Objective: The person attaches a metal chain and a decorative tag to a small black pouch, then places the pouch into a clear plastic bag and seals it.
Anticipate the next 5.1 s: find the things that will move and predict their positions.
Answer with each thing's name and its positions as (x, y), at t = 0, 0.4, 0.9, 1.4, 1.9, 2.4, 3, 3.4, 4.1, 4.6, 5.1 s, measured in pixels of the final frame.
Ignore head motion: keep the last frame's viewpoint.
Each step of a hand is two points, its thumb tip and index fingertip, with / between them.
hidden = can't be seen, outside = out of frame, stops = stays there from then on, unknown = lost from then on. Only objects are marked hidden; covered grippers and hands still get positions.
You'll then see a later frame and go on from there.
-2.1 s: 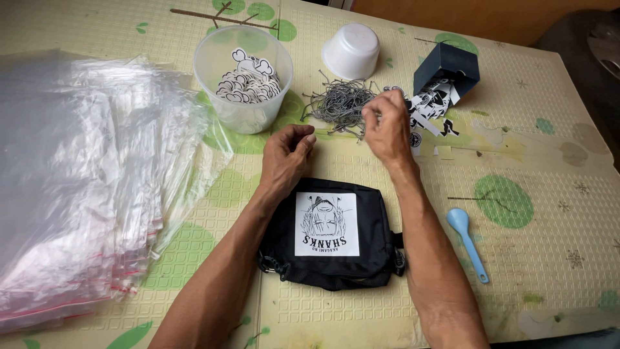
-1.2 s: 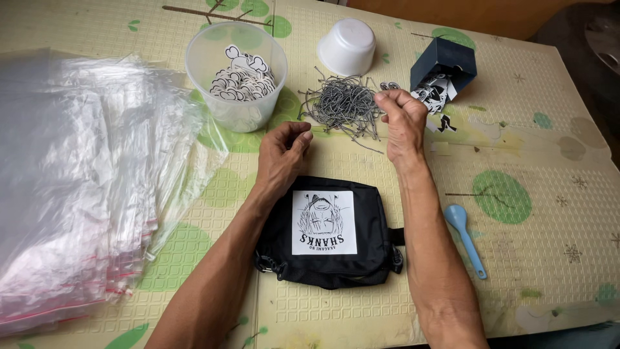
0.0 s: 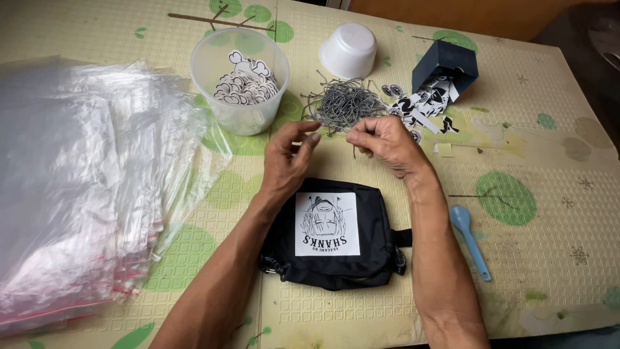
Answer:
short metal ball chain: (354, 148) (339, 156) (330, 152) (326, 150) (323, 149) (327, 154) (336, 154) (321, 142) (326, 145) (322, 140) (407, 196)
left hand: (318, 132)/(319, 121) (327, 144)/(330, 137) (328, 147)/(326, 146) (331, 147)/(328, 145) (325, 148)/(323, 150) (327, 153)/(326, 154) (327, 141)/(315, 126) (320, 137)/(308, 129) (316, 137)/(308, 132) (317, 134)/(309, 129) (393, 183)/(393, 173)
right hand: (346, 135)/(350, 141) (336, 150)/(342, 159) (331, 131)/(332, 134) (324, 132)/(327, 131) (326, 132)/(325, 134) (320, 134)/(320, 136) (326, 142)/(331, 132) (317, 148)/(323, 137) (339, 120)/(323, 130) (322, 137)/(320, 135) (400, 188)/(398, 191)

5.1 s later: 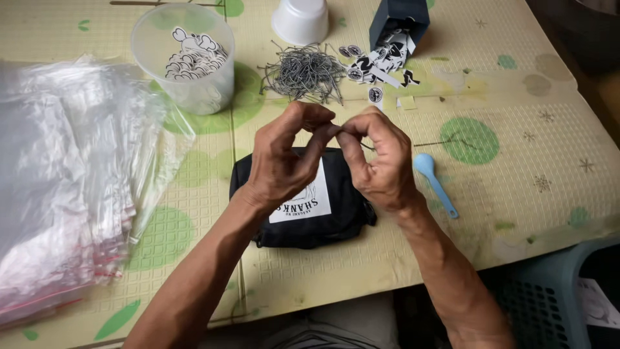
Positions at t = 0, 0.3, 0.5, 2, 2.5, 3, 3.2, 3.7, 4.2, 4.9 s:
short metal ball chain: (353, 139) (387, 194) (378, 219) (357, 228) hidden hidden hidden hidden (356, 226) (351, 216)
left hand: (335, 126)/(332, 116) (380, 196)/(376, 181) (352, 225)/(354, 216) (346, 225)/(354, 224) (345, 227)/(353, 224) (351, 225)/(358, 226) (353, 224)/(356, 229) (348, 222)/(347, 225) (348, 220)/(347, 217) (352, 223)/(345, 203)
right hand: (342, 130)/(342, 135) (390, 196)/(388, 198) (386, 219)/(386, 220) (361, 228)/(361, 232) (362, 226)/(360, 229) (367, 230)/(361, 236) (368, 231)/(359, 238) (363, 228)/(368, 230) (358, 228)/(363, 226) (354, 218)/(350, 222)

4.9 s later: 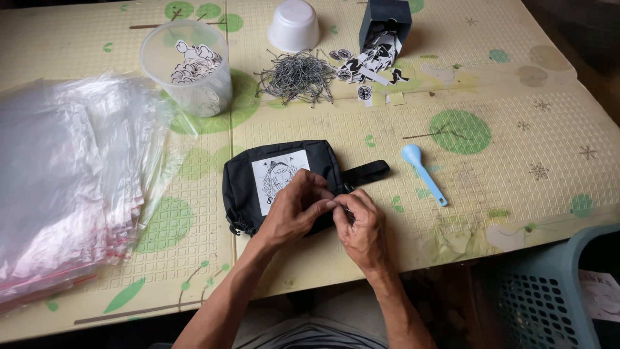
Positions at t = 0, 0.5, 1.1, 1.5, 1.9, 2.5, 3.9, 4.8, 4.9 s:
skull-and-crossbones tag: (195, 53) (195, 53) (195, 53) (195, 53) (195, 53) (195, 53) (187, 15) (322, 195) (323, 195)
left hand: (336, 206)/(330, 188) (327, 201)/(320, 189) (326, 200)/(320, 191) (323, 198)/(313, 193) (318, 192)/(312, 187) (322, 198)/(319, 191) outside/(171, 6) (321, 199)/(324, 193) (321, 199)/(325, 195)

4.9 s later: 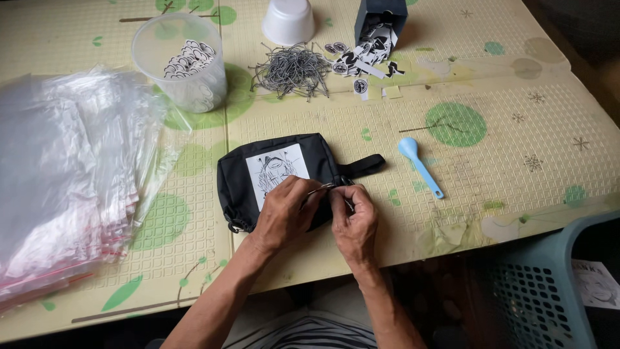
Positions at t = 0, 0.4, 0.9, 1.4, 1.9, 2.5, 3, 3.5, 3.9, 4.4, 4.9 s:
short metal ball chain: (331, 190) (335, 194) (330, 194) (335, 192) (335, 195) (336, 198) (343, 201) (345, 201) (345, 197) (341, 199) (340, 199)
skull-and-crossbones tag: (321, 188) (327, 191) (319, 197) (328, 205) (326, 212) (330, 211) stops
left hand: (319, 192)/(322, 188) (323, 199)/(326, 198) (322, 195)/(321, 183) (323, 196)/(325, 195) (327, 199)/(324, 202) (334, 211)/(336, 196) (335, 211)/(339, 203) (338, 206)/(340, 202) (335, 200)/(337, 200) stops
right hand: (335, 191)/(334, 196) (337, 191)/(333, 196) (337, 194)/(332, 197) (341, 195)/(334, 195) (333, 199)/(330, 198) (341, 200)/(338, 203) (351, 198)/(345, 200) (349, 204)/(350, 197) (356, 196)/(349, 193) (344, 200)/(343, 199) (340, 200)/(344, 199)

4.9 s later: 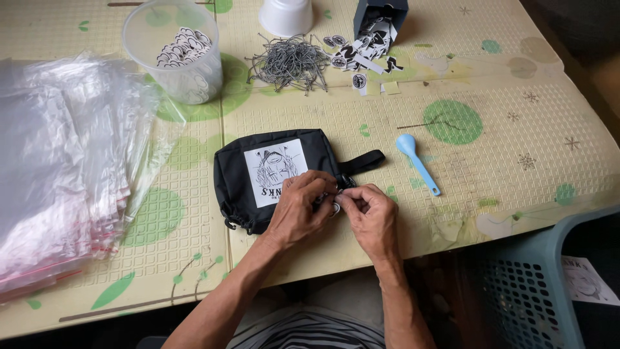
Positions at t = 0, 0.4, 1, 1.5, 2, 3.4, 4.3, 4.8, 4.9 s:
skull-and-crossbones tag: (332, 207) (328, 204) (329, 206) (330, 209) (331, 209) (336, 211) (327, 182) stops
right hand: (338, 196)/(342, 195) (336, 195)/(340, 195) (336, 195)/(340, 196) (337, 197)/(339, 198) (342, 192)/(342, 197) (342, 197)/(336, 195) (342, 196)/(341, 197) (355, 206)/(351, 199) (360, 200)/(355, 195)

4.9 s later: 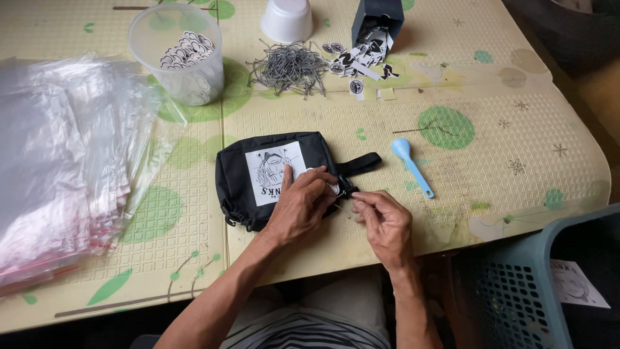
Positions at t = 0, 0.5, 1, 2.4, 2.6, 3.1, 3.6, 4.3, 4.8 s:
left hand: (334, 200)/(334, 199) (334, 200)/(334, 199) (334, 202)/(335, 201) (333, 201)/(335, 202) (333, 200)/(335, 201) (332, 202)/(333, 201) (329, 203)/(330, 202) (320, 200)/(322, 194) (330, 206)/(333, 192)
right hand: (357, 200)/(352, 196) (338, 211)/(332, 210) (345, 200)/(337, 203) (341, 198)/(338, 196) (339, 196)/(339, 197) (338, 205)/(333, 205) stops

